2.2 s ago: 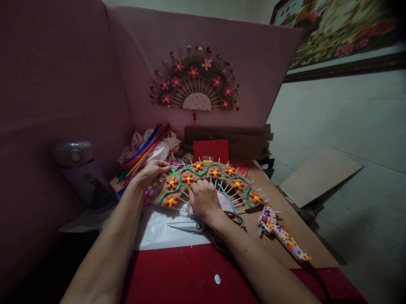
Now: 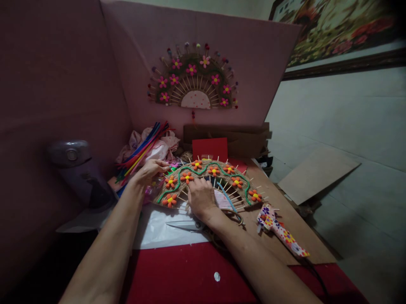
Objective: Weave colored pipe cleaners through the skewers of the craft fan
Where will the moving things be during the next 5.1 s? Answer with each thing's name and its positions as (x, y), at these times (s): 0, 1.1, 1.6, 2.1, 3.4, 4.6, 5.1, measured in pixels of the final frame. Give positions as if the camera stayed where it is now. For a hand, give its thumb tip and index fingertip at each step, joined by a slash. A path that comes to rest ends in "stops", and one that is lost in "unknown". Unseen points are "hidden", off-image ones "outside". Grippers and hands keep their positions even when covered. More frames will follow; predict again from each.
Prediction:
left hand: (172, 170)/(170, 169) (172, 171)/(170, 169) (173, 171)/(170, 169) (171, 168)/(171, 165) (172, 168)/(168, 167) (165, 155)/(167, 153) (208, 167)/(206, 173)
right hand: (190, 189)/(190, 189) (190, 189)/(190, 189) (190, 190)/(190, 189) (191, 189)/(190, 189) (191, 186)/(191, 189) (220, 172)/(220, 177) (238, 173)/(236, 180)

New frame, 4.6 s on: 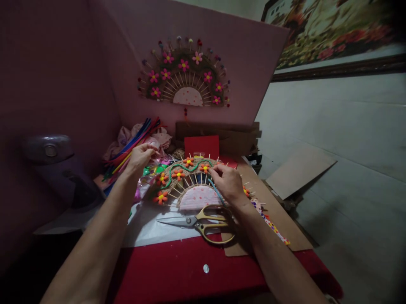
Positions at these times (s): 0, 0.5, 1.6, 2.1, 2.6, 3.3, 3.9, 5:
gold-handled scissors: (198, 222) (198, 222) (211, 235) (190, 223) (201, 245) (201, 238) (199, 239) (184, 236)
left hand: (156, 153)/(157, 150) (199, 164)/(197, 171) (213, 234)/(218, 229) (196, 225)/(200, 226) (200, 247)/(205, 251) (212, 240)/(211, 239) (212, 238)/(209, 240) (186, 203)/(190, 194)
right hand: (211, 169)/(211, 174) (228, 170)/(225, 177) (222, 173)/(222, 180) (216, 176)/(216, 184) (216, 176)/(216, 183) (216, 177)/(217, 184) (215, 181)/(218, 186) (195, 202)/(197, 206)

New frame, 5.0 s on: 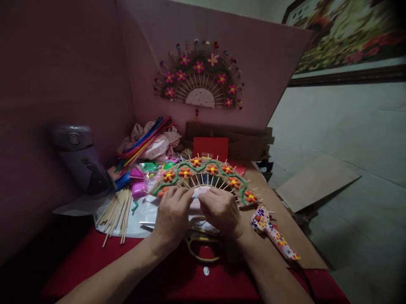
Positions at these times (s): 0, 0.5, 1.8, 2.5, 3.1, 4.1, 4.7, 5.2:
pink pipe cleaner: hidden hidden hidden (160, 113) (177, 135) (187, 153) (232, 170) (226, 172)
left hand: (191, 200)/(196, 192) (168, 165)/(170, 169) (157, 146)/(155, 143) (160, 123)/(161, 120) (175, 141)/(175, 138) (188, 154)/(188, 149) (212, 181)/(212, 178) (207, 194)/(208, 194)
right hand: (200, 200)/(202, 205) (201, 200)/(195, 195) (191, 212)/(186, 210) (192, 210)/(188, 211) (192, 209)/(190, 210) (202, 191)/(197, 195) (217, 179)/(215, 185) (210, 182)/(210, 189)

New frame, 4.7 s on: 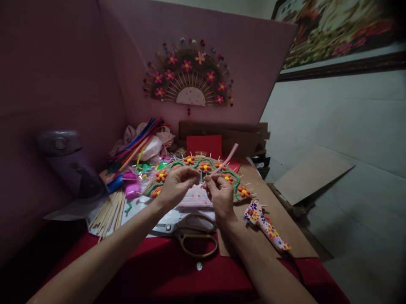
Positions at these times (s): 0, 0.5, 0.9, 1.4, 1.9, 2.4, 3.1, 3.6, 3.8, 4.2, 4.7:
pink pipe cleaner: (221, 166) (215, 169) (211, 174) (211, 173) (211, 173) (223, 171) (222, 172) (229, 173) (240, 174) (199, 172) (206, 172)
left hand: (201, 178)/(201, 176) (198, 192)/(198, 192) (195, 195)/(195, 197) (197, 194)/(197, 198) (195, 194)/(197, 198) (195, 208)/(196, 211) (198, 213)/(199, 216) (196, 205)/(197, 210) (198, 197)/(195, 201) (197, 192)/(194, 192) (194, 189)/(193, 189)
right hand: (206, 176)/(206, 183) (200, 180)/(200, 187) (195, 185)/(195, 189) (196, 183)/(196, 189) (196, 184)/(196, 189) (206, 179)/(205, 185) (204, 180)/(205, 187) (211, 176)/(211, 181) (225, 172)/(223, 175) (196, 184)/(194, 186) (198, 181)/(200, 185)

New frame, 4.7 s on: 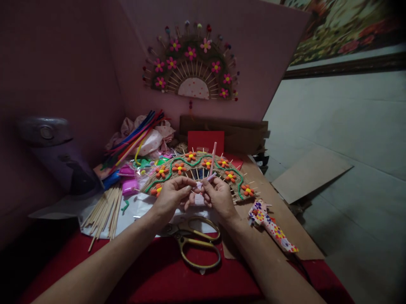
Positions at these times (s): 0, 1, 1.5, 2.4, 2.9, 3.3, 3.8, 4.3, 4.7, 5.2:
pink pipe cleaner: (211, 169) (204, 168) (206, 170) (192, 179) (202, 172) (217, 179) (217, 181) (220, 180) (220, 184) (222, 184)
left hand: (198, 187)/(197, 186) (197, 192)/(194, 197) (203, 192)/(202, 196) (194, 182)/(192, 188) (190, 177)/(188, 183) (186, 176)/(183, 177) (195, 184)/(192, 187) (197, 185)/(192, 189) (203, 195)/(197, 198) (202, 191)/(205, 194)
right hand: (202, 179)/(204, 183) (199, 184)/(201, 192) (202, 180)/(203, 188) (195, 189)/(195, 198) (201, 182)/(196, 192) (205, 184)/(204, 182) (199, 181)/(201, 186) (202, 180)/(204, 185) (202, 182)/(203, 187) (206, 179)/(207, 184)

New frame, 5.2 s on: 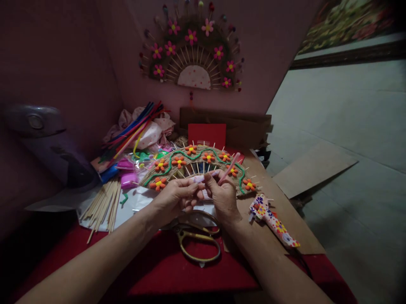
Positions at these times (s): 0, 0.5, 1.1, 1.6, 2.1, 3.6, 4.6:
pink pipe cleaner: (223, 177) (224, 179) (223, 180) (219, 177) (220, 177) (212, 178) (215, 180)
left hand: (201, 185)/(205, 188) (196, 179)/(204, 185) (198, 180)/(200, 188) (199, 181)/(200, 190) (201, 186)/(200, 195) (198, 190)/(193, 196) (199, 192)/(196, 200)
right hand: (206, 172)/(207, 178) (206, 173)/(207, 179) (204, 175)/(206, 181) (202, 176)/(202, 180) (202, 176)/(203, 182) (197, 181)/(200, 188) (200, 178)/(201, 186)

